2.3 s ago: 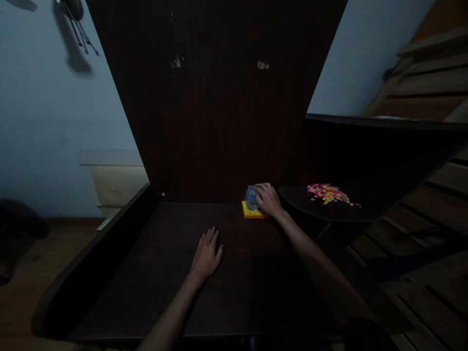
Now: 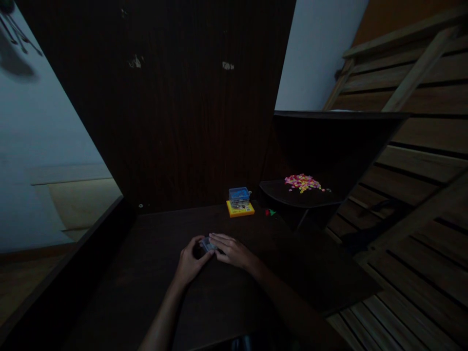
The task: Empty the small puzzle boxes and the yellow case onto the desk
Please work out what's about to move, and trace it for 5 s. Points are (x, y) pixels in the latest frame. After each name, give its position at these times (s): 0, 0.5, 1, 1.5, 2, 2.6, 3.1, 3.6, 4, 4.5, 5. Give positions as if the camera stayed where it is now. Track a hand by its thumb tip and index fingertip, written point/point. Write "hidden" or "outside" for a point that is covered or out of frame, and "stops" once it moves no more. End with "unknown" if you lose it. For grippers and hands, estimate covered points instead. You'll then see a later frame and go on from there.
small clear plastic box: (208, 245) (204, 245) (204, 243) (204, 242) (205, 242) (212, 242) (215, 245) (168, 226) (151, 224) (149, 226) (156, 227)
yellow puzzle pieces: hidden hidden hidden hidden hidden (220, 244) (221, 251) (175, 227) (157, 226) (152, 231) (153, 233)
left hand: (211, 252)/(205, 239) (209, 250)/(205, 238) (209, 247)/(205, 236) (209, 246)/(205, 235) (210, 246)/(205, 235) (213, 251)/(208, 235) (213, 259)/(208, 240) (173, 234)/(164, 218) (155, 233)/(147, 218) (148, 238)/(147, 220) (151, 241)/(155, 223)
right hand: (215, 254)/(205, 241) (214, 252)/(203, 243) (214, 250)/(206, 240) (215, 247)/(205, 239) (216, 246)/(205, 237) (219, 234)/(217, 232) (222, 230)/(220, 234) (219, 235)/(219, 233) (220, 237)/(218, 236) stops

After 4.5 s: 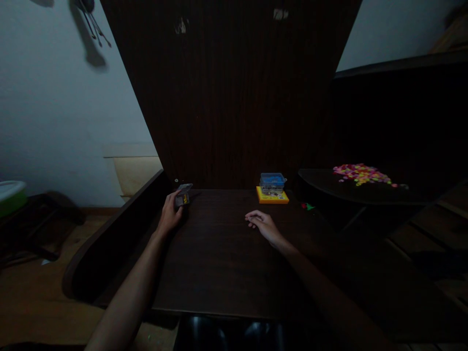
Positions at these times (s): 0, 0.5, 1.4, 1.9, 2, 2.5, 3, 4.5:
small clear plastic box: (183, 196) (188, 198) (190, 200) (190, 200) (190, 199) (190, 200) (188, 199) (173, 192)
left hand: (181, 206)/(181, 190) (184, 209)/(188, 194) (180, 213)/(191, 196) (180, 212)/(191, 195) (182, 211)/(191, 196) (184, 212)/(191, 198) (180, 212)/(190, 197) (178, 197)/(176, 198)

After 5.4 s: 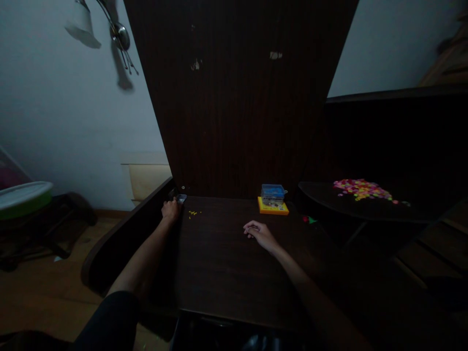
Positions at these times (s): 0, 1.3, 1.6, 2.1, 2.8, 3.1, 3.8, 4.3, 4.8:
left hand: (182, 203)/(177, 200) (199, 211)/(204, 206) (188, 202)/(192, 199) (212, 195)/(216, 191) (197, 221)/(197, 211) (197, 219)/(198, 211) (201, 218)/(202, 208) (228, 205)/(227, 193) (265, 200)/(262, 182)
right hand: (247, 228)/(244, 229) (259, 218)/(256, 218) (267, 217)/(264, 217) (266, 220)/(261, 221) (263, 221)/(257, 222) stops

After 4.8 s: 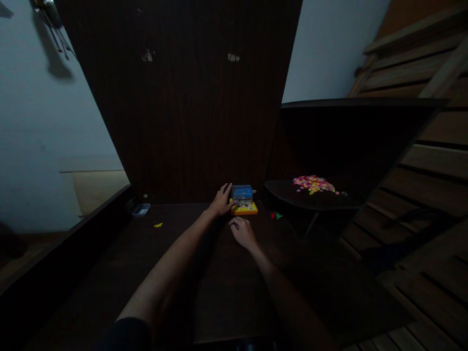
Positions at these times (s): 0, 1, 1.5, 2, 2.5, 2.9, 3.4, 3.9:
larger clear hinged box: (242, 192) (239, 192) (217, 219) (213, 226) (214, 229) (207, 227) (206, 230) (204, 233)
left hand: (235, 202)/(231, 184) (237, 199)/(230, 186) (212, 231)/(207, 214) (212, 237)/(206, 217) (212, 239)/(206, 215) (209, 236)/(204, 218) (211, 240)/(206, 221) (211, 242)/(208, 224)
right hand: (233, 225)/(227, 227) (236, 218)/(233, 213) (221, 225)/(224, 208) (216, 235)/(216, 217) (217, 234)/(219, 219) (215, 235)/(208, 226) (216, 237)/(209, 227) (215, 238)/(210, 231)

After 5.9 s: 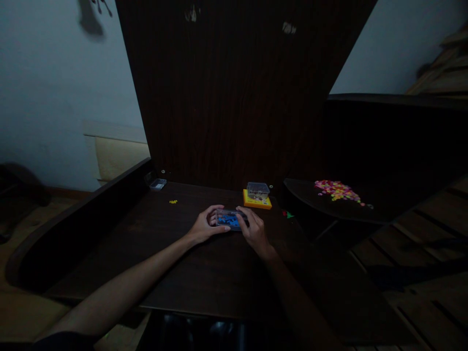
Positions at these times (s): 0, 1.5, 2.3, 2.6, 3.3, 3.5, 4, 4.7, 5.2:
larger clear hinged box: (227, 220) (175, 184) (165, 188) (167, 193) (169, 193) (169, 193) (167, 193) (173, 193) (174, 194)
blue puzzle pieces: (229, 222) (179, 189) (165, 194) (167, 196) (169, 196) (169, 196) (167, 197) (172, 199) (173, 201)
left hand: (228, 230)/(224, 208) (178, 195)/(170, 176) (164, 202)/(163, 181) (163, 205)/(168, 187) (162, 208)/(168, 190) (163, 208)/(168, 191) (163, 208)/(166, 190) (161, 209)/(170, 193) (162, 211)/(172, 192)

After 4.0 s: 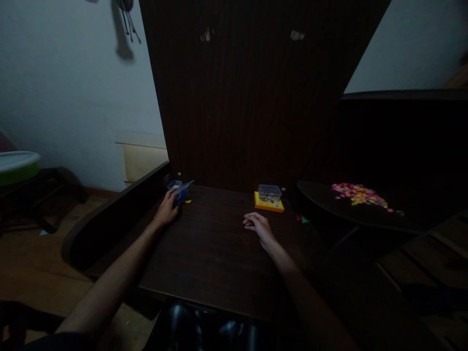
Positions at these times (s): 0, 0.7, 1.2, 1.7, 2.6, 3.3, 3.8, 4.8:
larger clear hinged box: (183, 193) (187, 193) (189, 194) (187, 193) (190, 195) (188, 194) (169, 189) (165, 193)
left hand: (179, 207)/(182, 190) (177, 208)/(185, 194) (178, 209)/(187, 193) (178, 208)/(186, 193) (177, 208)/(188, 199) (179, 206)/(187, 195) (176, 199)/(169, 190) (174, 200)/(165, 200)

